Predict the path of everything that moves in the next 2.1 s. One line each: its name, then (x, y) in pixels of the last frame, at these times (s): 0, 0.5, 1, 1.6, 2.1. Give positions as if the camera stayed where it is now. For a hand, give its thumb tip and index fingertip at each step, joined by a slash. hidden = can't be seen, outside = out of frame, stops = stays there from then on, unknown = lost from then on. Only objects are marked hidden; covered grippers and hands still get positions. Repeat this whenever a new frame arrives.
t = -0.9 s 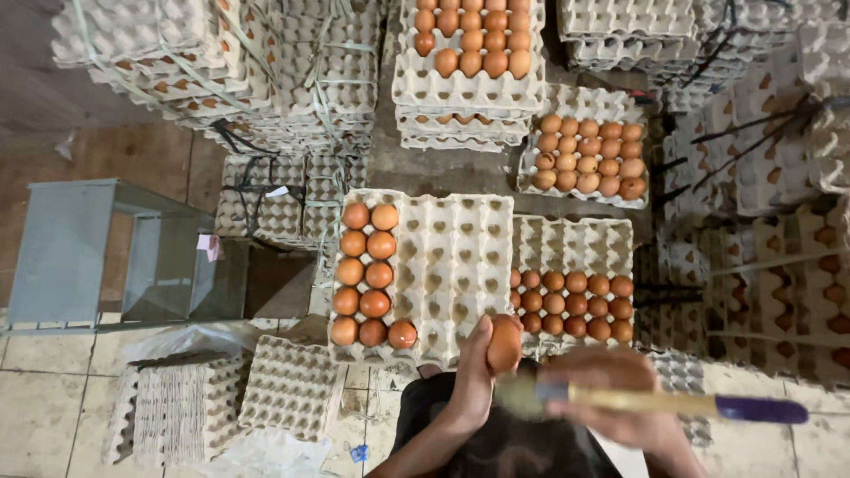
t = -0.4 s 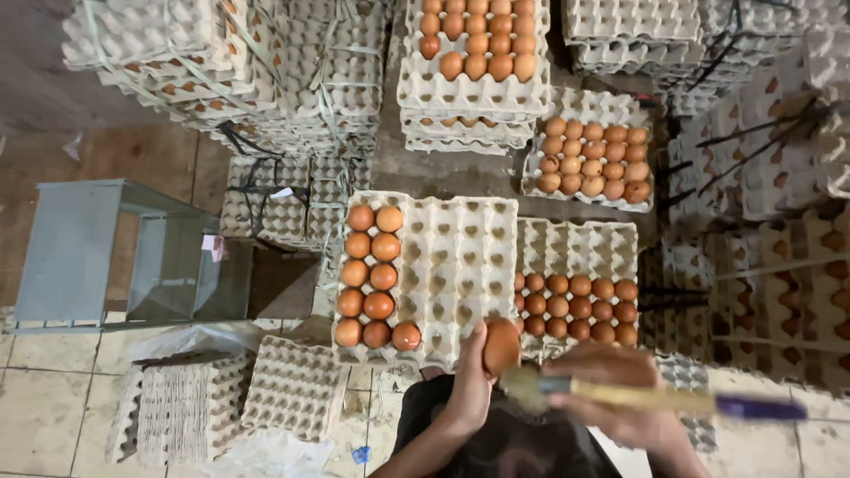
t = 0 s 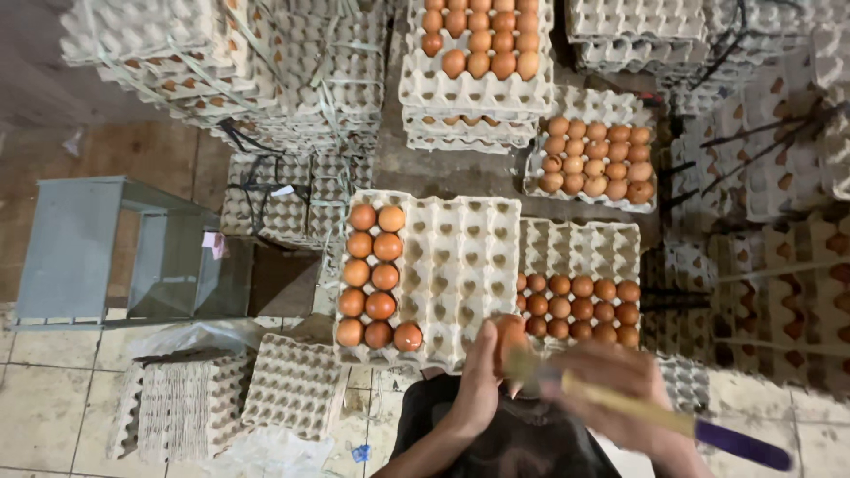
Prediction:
paintbrush with yellow and purple handle: (644, 410) (654, 408) (654, 395) (651, 366) (650, 371)
left hand: (491, 325)/(517, 328) (499, 326)/(523, 329) (510, 333)/(505, 331) (508, 329)/(509, 328) (491, 317)/(503, 329)
right hand: (552, 382)/(551, 350) (558, 381)/(556, 359) (552, 391)/(547, 363) (557, 360)/(561, 334) (555, 358)/(554, 332)

